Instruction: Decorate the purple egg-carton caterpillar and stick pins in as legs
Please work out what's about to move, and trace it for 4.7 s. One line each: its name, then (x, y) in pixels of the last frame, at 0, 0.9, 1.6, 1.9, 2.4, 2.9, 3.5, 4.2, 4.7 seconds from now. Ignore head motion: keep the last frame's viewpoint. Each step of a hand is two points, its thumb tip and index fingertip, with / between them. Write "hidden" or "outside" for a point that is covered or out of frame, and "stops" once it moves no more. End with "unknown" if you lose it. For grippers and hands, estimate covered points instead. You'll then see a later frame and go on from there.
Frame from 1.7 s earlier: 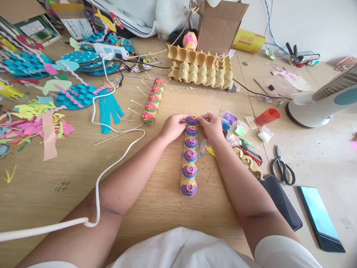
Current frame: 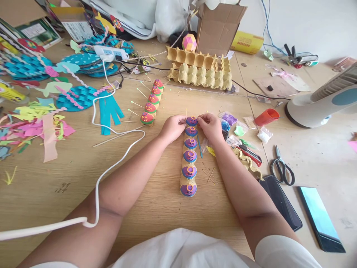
left hand: (187, 125)/(192, 119) (184, 121)/(184, 114) (187, 116)/(187, 113) (187, 115)/(187, 114) (184, 114)/(184, 114) (184, 114)/(184, 115) (183, 114)/(183, 115) (182, 119)/(183, 112) (174, 106)/(170, 103)
right hand: (198, 118)/(197, 120) (203, 123)/(202, 115) (201, 118)/(202, 117) (200, 117)/(200, 119) (200, 119)/(200, 120) (200, 119)/(200, 121) (200, 120)/(200, 121) (203, 123)/(201, 114) (215, 118)/(220, 103)

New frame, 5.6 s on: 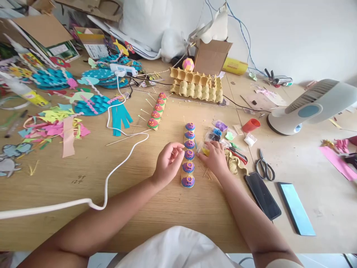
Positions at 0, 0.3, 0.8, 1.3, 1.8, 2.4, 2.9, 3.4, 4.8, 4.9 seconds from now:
small bag of yellow clay: (205, 151) (204, 150) (199, 157) (194, 161) (194, 161) (212, 149) stops
left hand: (183, 151)/(183, 148) (183, 157)/(185, 153) (187, 161)/(190, 158) (190, 164)/(192, 163) (188, 161)/(189, 163) (184, 154)/(182, 153) (183, 153)/(183, 154) (182, 151)/(184, 151) stops
right hand: (198, 153)/(204, 143) (198, 151)/(204, 144) (193, 164)/(197, 150) (190, 173)/(192, 152) (190, 171)/(190, 153) (209, 148)/(209, 145) (207, 150)/(206, 147) (207, 157)/(208, 158) (198, 152)/(197, 155) (199, 153)/(197, 154)

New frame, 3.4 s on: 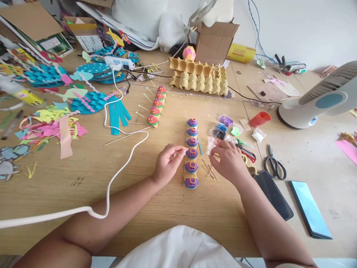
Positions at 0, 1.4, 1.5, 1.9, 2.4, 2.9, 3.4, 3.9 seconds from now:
wooden toothpick: hidden (201, 153) (200, 153) (193, 156) (192, 160) (196, 156) (192, 161) (193, 161)
left hand: (184, 150)/(187, 150) (185, 152)/(189, 152) (186, 152)/(189, 151) (185, 149)/(187, 153) (186, 154)/(187, 160) (188, 155)/(189, 159) (190, 162)/(192, 166) (191, 161)/(193, 167)
right hand: (211, 155)/(213, 157) (202, 151)/(201, 154) (203, 152)/(201, 153) (197, 158)/(195, 158) (196, 162)/(195, 162) (201, 159)/(198, 157) (191, 168)/(190, 161) (193, 166)/(191, 165)

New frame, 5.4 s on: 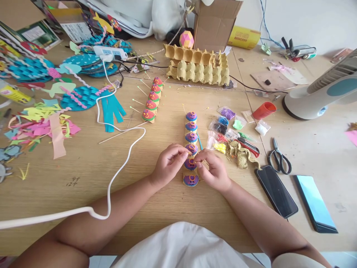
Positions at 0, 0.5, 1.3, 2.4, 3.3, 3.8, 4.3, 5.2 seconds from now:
wooden toothpick: (193, 157) (192, 156) (197, 164) (195, 159) (195, 159) (197, 155) (200, 147) (194, 153)
left hand: (187, 153)/(189, 156) (186, 152)/(190, 153) (189, 154)/(189, 159) (186, 152)/(185, 155) (192, 163)/(195, 161) (183, 146)/(186, 148) (186, 149)/(183, 149) (187, 150)/(188, 148)
right hand: (196, 162)/(195, 165) (195, 167)/(194, 170) (196, 171)/(196, 175) (202, 163)/(202, 171) (194, 161)/(193, 165) (201, 154)/(202, 151) (202, 152)/(200, 151) (200, 154)/(195, 154)

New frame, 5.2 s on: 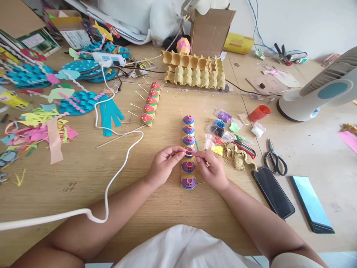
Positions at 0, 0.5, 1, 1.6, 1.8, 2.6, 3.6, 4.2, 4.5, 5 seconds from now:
left hand: (184, 152)/(185, 151) (184, 153)/(186, 155) (184, 153)/(186, 154) (182, 153)/(186, 150) (185, 155)/(187, 151) (182, 152)/(186, 152) (185, 154)/(186, 153) (179, 150)/(184, 152) (183, 153)/(185, 155) (189, 158)/(189, 158)

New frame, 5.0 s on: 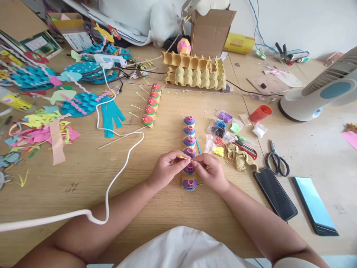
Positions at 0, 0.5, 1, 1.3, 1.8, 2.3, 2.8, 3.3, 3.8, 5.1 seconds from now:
wooden toothpick: (187, 159) (172, 141) (176, 126) (178, 127) stops
left hand: (190, 160)/(190, 159) (174, 139)/(171, 142) (177, 123)/(175, 126) (178, 125)/(177, 126) (178, 125)/(178, 127) stops
right hand: (192, 161)/(191, 164) (201, 139)/(202, 130) (191, 134)/(190, 124) (190, 133)/(188, 125) stops

